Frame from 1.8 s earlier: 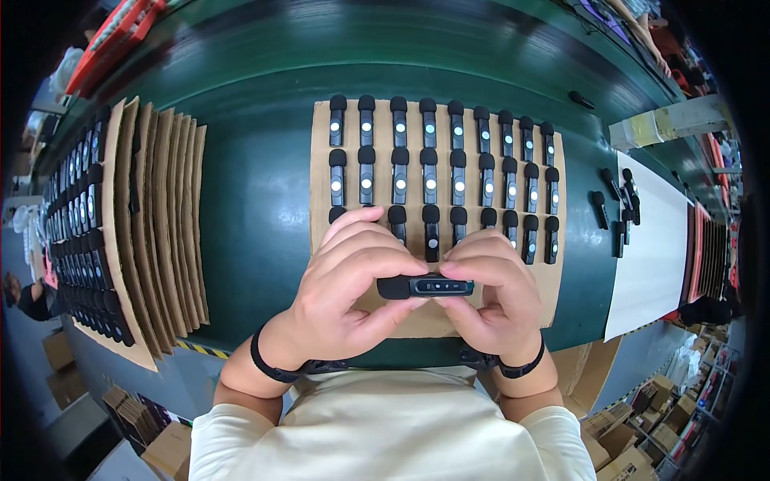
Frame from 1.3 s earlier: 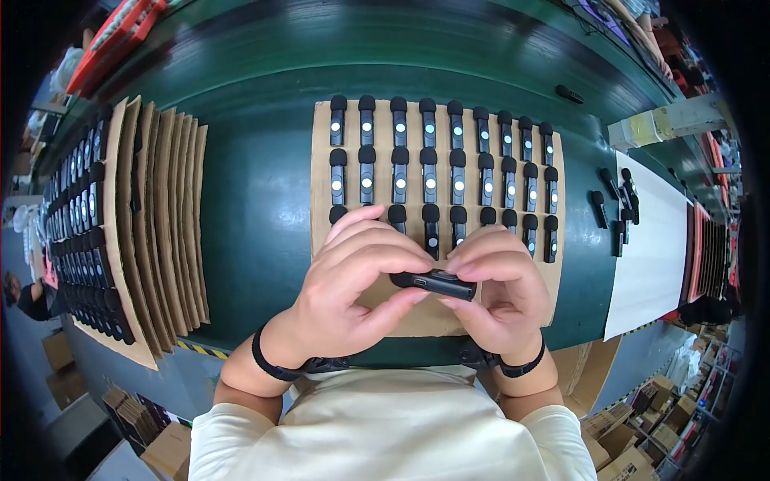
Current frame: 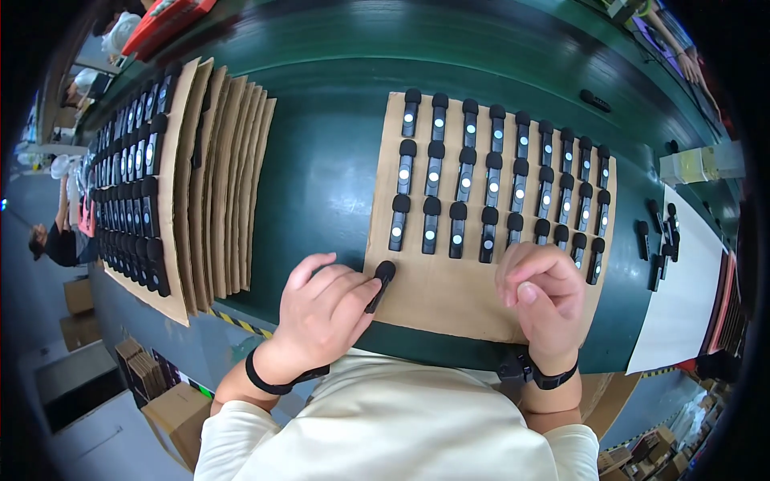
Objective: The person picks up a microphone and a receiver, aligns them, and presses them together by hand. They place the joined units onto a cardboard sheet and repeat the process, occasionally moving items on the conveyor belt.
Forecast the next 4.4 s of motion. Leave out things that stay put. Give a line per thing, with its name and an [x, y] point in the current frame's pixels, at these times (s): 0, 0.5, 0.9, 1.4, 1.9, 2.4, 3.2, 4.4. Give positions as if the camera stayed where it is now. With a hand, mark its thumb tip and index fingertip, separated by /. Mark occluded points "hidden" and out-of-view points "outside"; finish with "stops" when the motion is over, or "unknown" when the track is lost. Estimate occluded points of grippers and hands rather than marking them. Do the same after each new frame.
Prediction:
black clip-on microphone: [379, 286] [390, 292] [392, 274] stops
black clip-on microphone: [594, 101] [594, 101] [594, 101] [594, 101] [594, 101] [522, 64] [509, 73] [430, 258]
black clip-on microphone: hidden [667, 139] [667, 139] [667, 139] [667, 139] [638, 119] [647, 216] [519, 271]
left hand: [369, 307]/[378, 285] [380, 320]/[388, 299] [379, 306]/[387, 281] [457, 263]/[472, 213] [518, 58]/[513, 55] [499, 64]/[497, 55] [474, 109]/[480, 81] [426, 279]/[430, 242]
right hand: [523, 285]/[514, 276] [508, 284]/[502, 279] [507, 285]/[501, 280] [542, 280]/[542, 273] [658, 174]/[660, 172] [643, 132]/[644, 129] [609, 230]/[625, 189] [496, 288]/[513, 260]

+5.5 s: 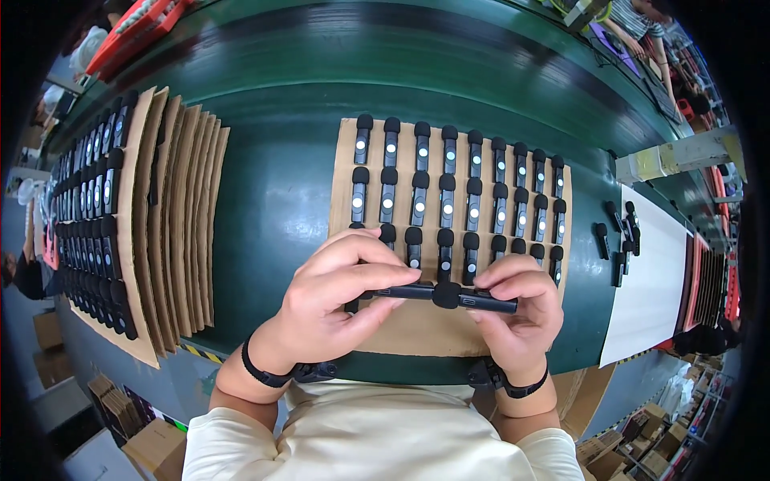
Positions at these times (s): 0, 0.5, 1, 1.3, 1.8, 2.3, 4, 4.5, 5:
black clip-on microphone: [397, 291] [420, 304] [410, 295] [379, 310] [386, 306] [381, 301] stops
black clip-on microphone: [474, 299] [450, 302] [442, 316] [418, 325] [408, 317] [408, 306] stops
black clip-on microphone: hidden hidden hidden hidden hidden hidden [543, 128] [521, 122] [352, 245]
black clip-on microphone: hidden hidden hidden [571, 147] [571, 147] [571, 147] [571, 147] [571, 147] [477, 95]
left hand: [395, 300]/[402, 280] [406, 309]/[416, 292] [401, 312]/[411, 287] [380, 342]/[385, 330] [384, 349]/[389, 340] [381, 346]/[389, 340] [349, 233]/[353, 224] [364, 234]/[366, 215] [358, 263]/[355, 235]
right hand: [469, 310]/[489, 287] [445, 314]/[447, 281] [446, 319]/[456, 291] [434, 343]/[434, 327] [421, 347]/[412, 338] [456, 329]/[448, 312] [556, 131]/[550, 124] [524, 140]/[519, 118] [472, 123]/[463, 99]

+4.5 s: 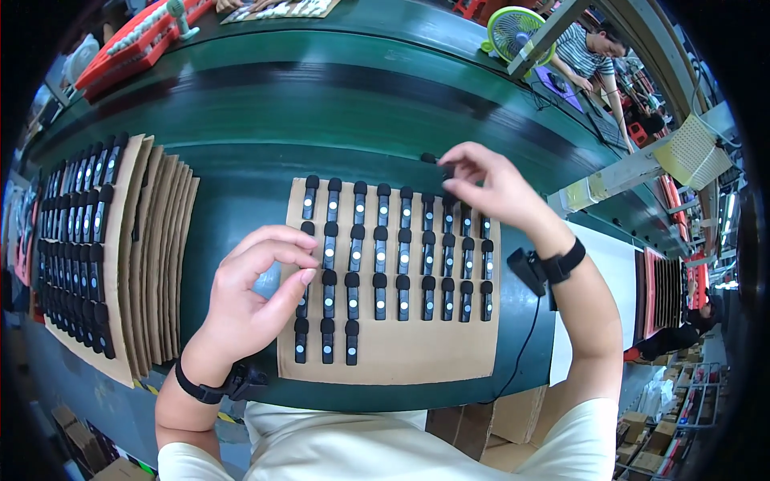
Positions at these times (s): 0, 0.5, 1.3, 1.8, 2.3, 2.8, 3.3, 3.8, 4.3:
black clip-on microphone: [449, 176] [295, 286] [290, 313] [319, 346] [328, 356] [331, 357] [330, 357] [339, 355] [366, 363]
black clip-on microphone: [431, 159] [407, 156] [390, 205] [383, 342] [394, 354] [390, 356] [389, 355] [393, 351] [376, 359]
left hand: [308, 277]/[309, 261] [304, 301]/[302, 278] [309, 328]/[306, 300] [328, 358]/[328, 334] [332, 365]/[336, 343] [336, 367]/[338, 345] [337, 368]/[338, 345] [336, 358]/[346, 342] [360, 365]/[370, 351]
right hand: [451, 191]/[448, 172] [404, 180]/[398, 159] [398, 225]/[404, 205] [394, 357]/[395, 329] [394, 365]/[401, 343] [393, 362]/[399, 344] [395, 365]/[400, 346] [411, 358]/[418, 332] [392, 365]/[390, 344]

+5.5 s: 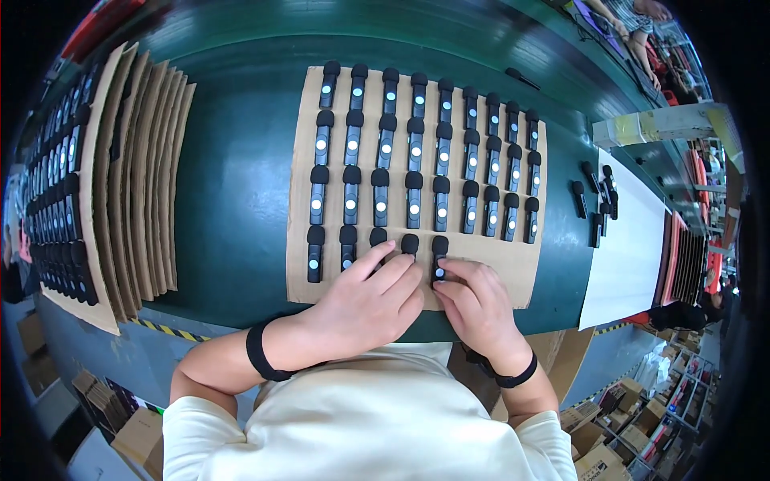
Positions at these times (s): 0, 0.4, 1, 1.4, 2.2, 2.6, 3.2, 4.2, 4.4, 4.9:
black clip-on microphone: [521, 78] [521, 78] [496, 63] [465, 69] [399, 279] [404, 282] [399, 282] [482, 276] [472, 270] [464, 258]
left hand: [402, 303]/[407, 291] [402, 301]/[408, 291] [333, 263]/[335, 251] [334, 261]/[338, 238] [392, 296]/[397, 261] [387, 291]/[399, 261] [388, 290]/[399, 264] [376, 278]/[378, 255] [362, 262]/[362, 238] [353, 252]/[357, 232]
right hand: [441, 295]/[442, 285] [492, 258]/[496, 236] [507, 67]/[508, 57] [484, 85]/[489, 71] [414, 285]/[422, 262] [411, 288]/[425, 257] [407, 287]/[418, 264] [482, 288]/[492, 269] [480, 295]/[487, 284] [463, 291]/[466, 282]

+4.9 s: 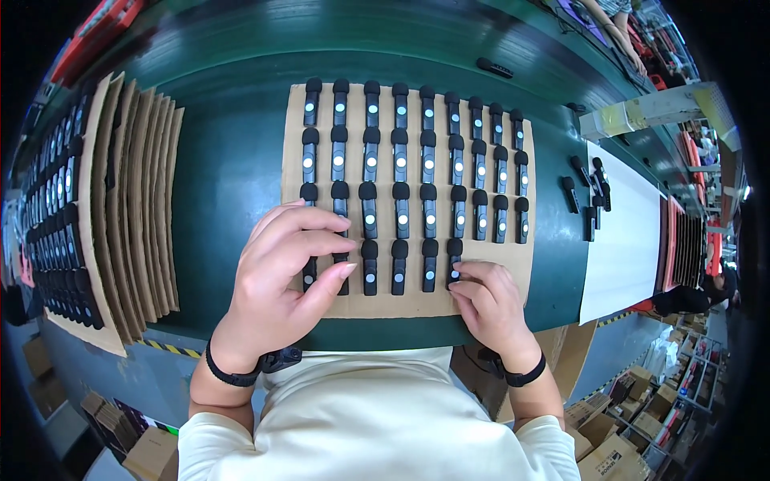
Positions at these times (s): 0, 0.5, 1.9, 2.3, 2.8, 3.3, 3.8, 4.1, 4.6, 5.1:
black clip-on microphone: [494, 67] [494, 67] [429, 50] [376, 49] [369, 44] [317, 250] [356, 292] [358, 296] [362, 296] [385, 287]
black clip-on microphone: [577, 108] [577, 108] [552, 80] [557, 169] [538, 219] [480, 279] [455, 298] [451, 299] [451, 292] [449, 281]
left hand: [343, 267]/[344, 248] [383, 146]/[387, 126] [426, 37]/[416, 34] [365, 51]/[363, 40] [353, 50]/[359, 35] [304, 261]/[296, 228] [356, 305]/[355, 274] [361, 307]/[361, 280] [367, 308]/[366, 282] [373, 293]/[384, 271]
right hand: [457, 296]/[459, 286] [567, 201]/[571, 183] [551, 93]/[554, 80] [543, 182]/[549, 153] [519, 228]/[528, 196] [444, 289]/[451, 258] [437, 307]/[447, 279] [432, 305]/[442, 279] [436, 307]/[444, 280] [453, 292]/[459, 266]

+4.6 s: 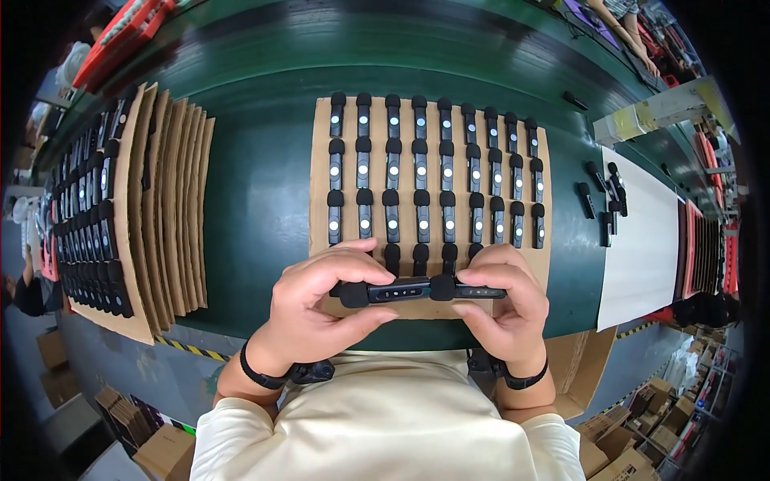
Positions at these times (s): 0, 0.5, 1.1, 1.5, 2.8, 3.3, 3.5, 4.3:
black clip-on microphone: [385, 292] [406, 285] [435, 288] [439, 288] [522, 281] [517, 269] stops
black clip-on microphone: [467, 289] [466, 280] [461, 291] [498, 277] [501, 267] stops
black clip-on microphone: [575, 101] [575, 101] [575, 101] [575, 101] [575, 101] [575, 101] [575, 101] [451, 64]
black clip-on microphone: hidden hidden hidden hidden [628, 129] [628, 129] [628, 129] [567, 91]
left hand: [389, 304]/[389, 279] [395, 292]/[406, 270] [410, 288]/[427, 275] [418, 287]/[437, 276] [432, 299]/[439, 281] [415, 270]/[415, 254] [419, 213]/[425, 196] [433, 55]/[429, 47]
right hand: [454, 306]/[462, 279] [471, 292]/[476, 267] [472, 300]/[474, 280] [504, 303]/[508, 292] [515, 309]/[523, 302] [514, 296]/[520, 285] [558, 268]/[566, 252] [561, 101]/[558, 88]

